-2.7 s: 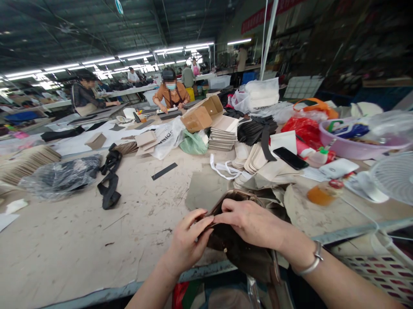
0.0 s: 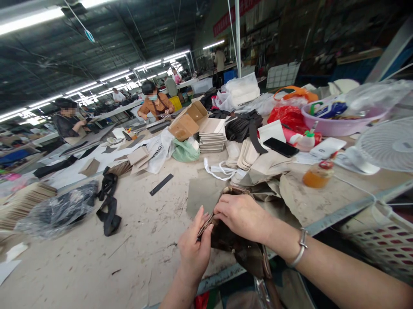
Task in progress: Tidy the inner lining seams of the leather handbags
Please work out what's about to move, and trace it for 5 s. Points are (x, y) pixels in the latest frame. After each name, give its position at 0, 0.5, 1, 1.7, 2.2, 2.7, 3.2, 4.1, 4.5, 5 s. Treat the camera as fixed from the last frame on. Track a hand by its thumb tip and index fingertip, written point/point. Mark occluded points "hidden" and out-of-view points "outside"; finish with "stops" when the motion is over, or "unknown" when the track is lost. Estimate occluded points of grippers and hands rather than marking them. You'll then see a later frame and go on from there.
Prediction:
brown leather handbag: (237, 242) (244, 234) (243, 237) (240, 235) (238, 235) (236, 229) (237, 228) (231, 224) stops
left hand: (209, 228)/(202, 209) (210, 231)/(206, 212) (212, 231)/(199, 209) (205, 233)/(209, 225) (216, 217)/(212, 217) (211, 213)/(211, 212) (212, 212)/(210, 222) (213, 197)/(210, 205) (216, 198)/(212, 206) unknown
right hand: (217, 213)/(222, 216) (227, 209)/(228, 209) (226, 205)/(224, 204) (225, 204)/(226, 206) (223, 202)/(225, 204) (230, 199)/(225, 193) (229, 194)/(228, 194) (232, 190)/(230, 187) (230, 185)/(229, 185) (229, 184)/(228, 185)

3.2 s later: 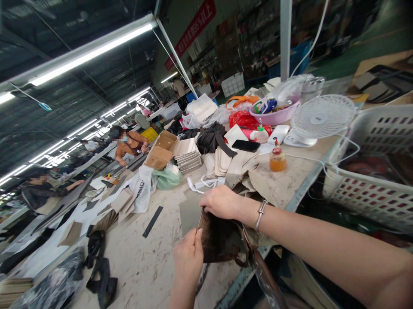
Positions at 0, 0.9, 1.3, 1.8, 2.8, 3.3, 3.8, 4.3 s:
brown leather handbag: (224, 238) (218, 236) (219, 235) (217, 237) (214, 236) (218, 238) (217, 237) (208, 240)
left hand: (198, 232)/(201, 242) (196, 216)/(196, 225) (199, 217)/(198, 225) unknown
right hand: (206, 209)/(207, 209) (208, 203)/(207, 201) (206, 199)/(207, 199) (205, 199)/(205, 199) (246, 262)/(226, 213) (254, 253)/(231, 207) (252, 241)/(231, 203) (226, 205)/(204, 185)

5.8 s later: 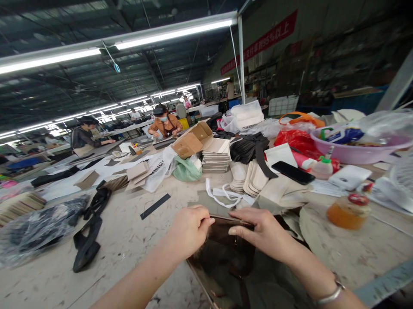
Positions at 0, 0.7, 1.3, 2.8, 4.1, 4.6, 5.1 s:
brown leather handbag: (229, 266) (226, 266) (226, 263) (244, 261) (245, 263) (242, 263) (240, 259)
left hand: (211, 219)/(207, 228) (211, 218)/(206, 227) (207, 228)/(207, 229) (228, 212)/(227, 220) (224, 223)/(225, 220) (222, 213)/(221, 216) (222, 211)/(221, 214)
right hand: (232, 230)/(228, 218) (225, 236)/(222, 215) (231, 219)/(231, 224) (248, 217)/(253, 222) (252, 218)/(257, 227) (246, 218)/(250, 221) (240, 219)/(245, 217)

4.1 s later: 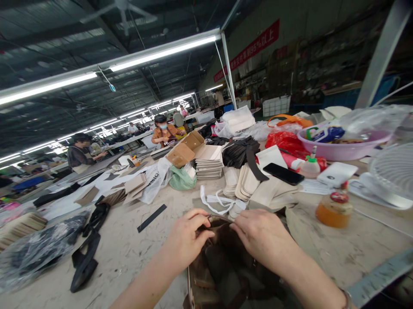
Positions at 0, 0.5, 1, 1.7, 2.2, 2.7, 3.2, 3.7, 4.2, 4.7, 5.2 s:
brown leather handbag: (227, 270) (225, 270) (223, 267) (222, 266) (220, 266) (215, 268) outside outside outside outside outside
left hand: (209, 231)/(210, 229) (208, 221)/(207, 224) (208, 219)/(207, 222) (210, 231)/(202, 206) (209, 232)/(207, 229) (202, 233)/(198, 237) (180, 296)/(178, 290) (198, 293)/(195, 284) (202, 291)/(200, 280) (203, 269)/(204, 268) (202, 266)/(202, 266)
right hand: (235, 225)/(240, 233) (229, 224)/(234, 228) (224, 227)/(229, 223) (226, 219)/(229, 227) (220, 221)/(220, 221) (219, 219)/(221, 227) (203, 274)/(210, 289) (207, 279)/(210, 286) (209, 273)/(213, 281) (211, 259)/(217, 266) (229, 248)/(223, 227)

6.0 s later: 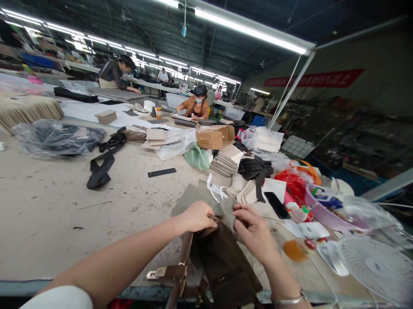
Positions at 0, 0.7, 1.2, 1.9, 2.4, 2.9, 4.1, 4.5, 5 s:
brown leather handbag: (216, 262) (211, 263) (214, 266) (212, 266) (214, 267) (212, 270) (198, 264) (203, 276) (208, 277)
olive-grey cloth: (234, 225) (238, 230) (233, 227) (231, 231) (241, 243) (234, 237) hidden (250, 246) (278, 250)
left hand: (215, 226)/(211, 227) (210, 223)/(209, 226) (214, 226)/(209, 227) (214, 225)/(209, 228) (211, 224)/(212, 226) (214, 226)/(209, 228) (203, 225)/(205, 219) (201, 222)/(204, 214) (206, 221)/(207, 215)
right hand: (239, 223)/(232, 219) (218, 218)/(214, 222) (233, 214)/(228, 213) (231, 218)/(224, 218) (222, 222)/(219, 226) (233, 220)/(225, 223) unknown

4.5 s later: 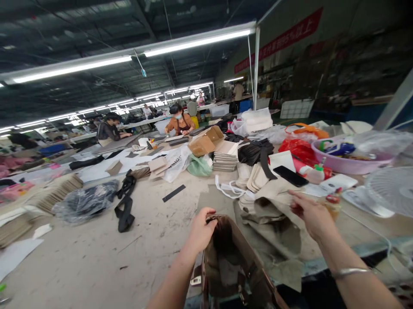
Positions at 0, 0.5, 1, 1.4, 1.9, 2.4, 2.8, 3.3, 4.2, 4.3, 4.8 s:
brown leather handbag: (232, 266) (237, 265) (237, 248) (236, 246) (236, 251) (238, 250) (239, 249) (237, 251) (237, 249) (236, 250) (240, 247)
olive-grey cloth: (271, 225) (291, 216) stops
left hand: (214, 221)/(215, 212) (218, 218)/(218, 213) (220, 215)/(223, 213) (220, 214)/(222, 213) (226, 215)/(227, 213) (225, 210)/(226, 213) (225, 209)/(226, 212) (224, 210)/(226, 209) (219, 212)/(223, 213) (219, 211)/(222, 212) (220, 211)/(224, 208)
right hand: (293, 197)/(289, 191) (231, 226)/(229, 205) (239, 215)/(236, 211) (237, 214)/(229, 208) (232, 213)/(231, 209) (231, 210)/(231, 209) (232, 209)/(229, 207) (230, 209)/(227, 209) (234, 212)/(230, 209) (233, 211)/(229, 209) (233, 212)/(226, 205)

